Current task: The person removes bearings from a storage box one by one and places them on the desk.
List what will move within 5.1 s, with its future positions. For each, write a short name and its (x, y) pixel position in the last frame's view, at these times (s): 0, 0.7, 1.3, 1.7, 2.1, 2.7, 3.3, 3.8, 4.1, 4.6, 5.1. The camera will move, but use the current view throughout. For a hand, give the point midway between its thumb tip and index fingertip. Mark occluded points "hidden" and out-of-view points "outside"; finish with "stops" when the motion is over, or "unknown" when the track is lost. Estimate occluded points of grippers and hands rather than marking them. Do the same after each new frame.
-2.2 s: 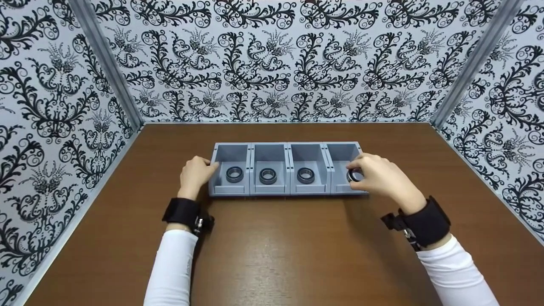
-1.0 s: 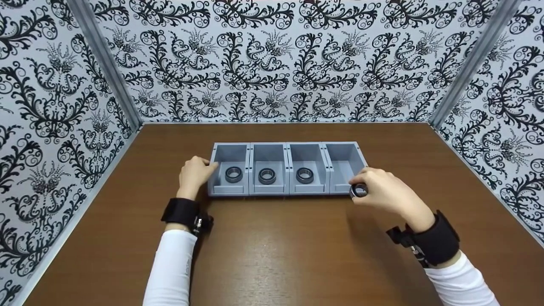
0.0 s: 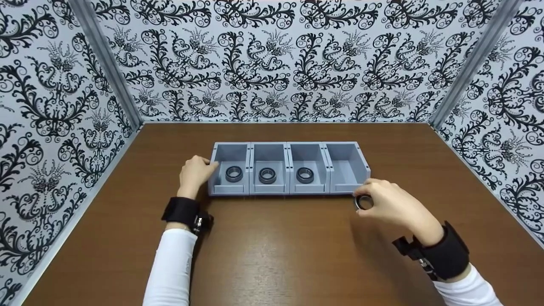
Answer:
black and silver ring bearing: (364, 202) (364, 212) (364, 220) (364, 225) (363, 230) (362, 235) (361, 238) stops
right hand: (358, 207) (357, 218) (357, 226) (358, 231) (357, 237) (357, 242) (356, 245) stops

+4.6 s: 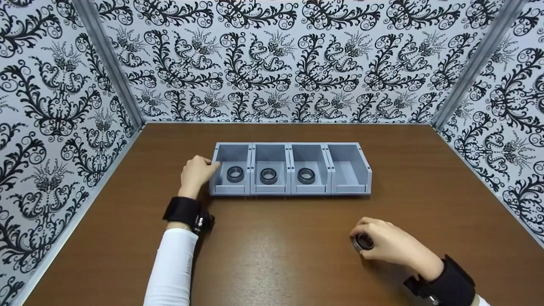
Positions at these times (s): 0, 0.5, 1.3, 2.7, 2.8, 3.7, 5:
right hand: (357, 248) (357, 248) (356, 248) (357, 241) (357, 238) (352, 218) (339, 195)

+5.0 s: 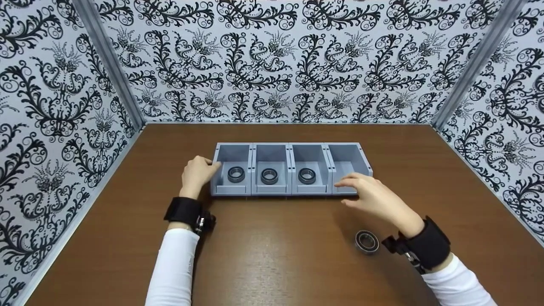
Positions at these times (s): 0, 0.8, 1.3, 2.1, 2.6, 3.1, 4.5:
right hand: (340, 195) (327, 184) (323, 178) (313, 171) (309, 169) (305, 168) (302, 175)

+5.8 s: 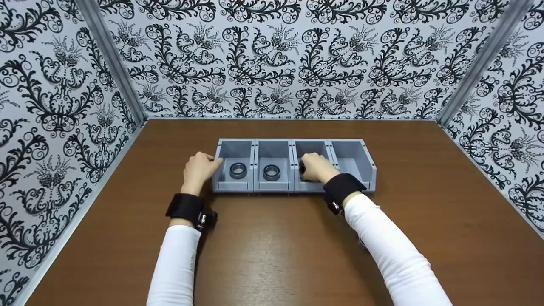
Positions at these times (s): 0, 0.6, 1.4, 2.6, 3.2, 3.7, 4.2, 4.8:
black and silver ring bearing: (304, 167) (304, 167) (305, 166) (305, 165) (306, 162) (306, 159) (307, 157) (307, 155)
right hand: (307, 176) (307, 176) (308, 176) (308, 173) (306, 168) (305, 164) stops

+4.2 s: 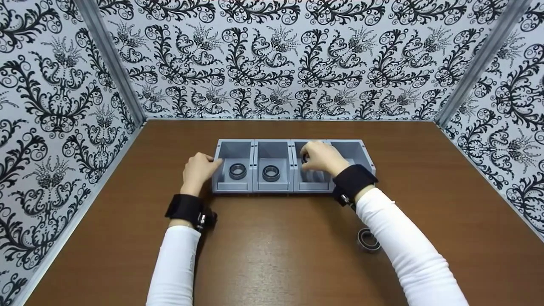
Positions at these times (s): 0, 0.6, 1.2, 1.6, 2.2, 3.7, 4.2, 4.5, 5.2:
black and silver ring bearing: (306, 157) (306, 155) (306, 154) (307, 154) (308, 156) (311, 167) (313, 172) (313, 175) (315, 184)
right hand: (304, 165) (305, 163) (305, 163) (304, 161) (305, 163) (308, 172) (309, 177) (310, 180) (311, 188)

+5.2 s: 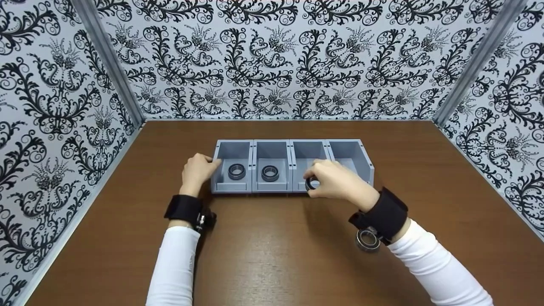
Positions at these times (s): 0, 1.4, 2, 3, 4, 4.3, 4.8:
black and silver ring bearing: (314, 184) (313, 206) (316, 216) (318, 225) (317, 235) (317, 239) (317, 241)
right hand: (310, 188) (312, 212) (315, 221) (316, 233) (316, 243) stops

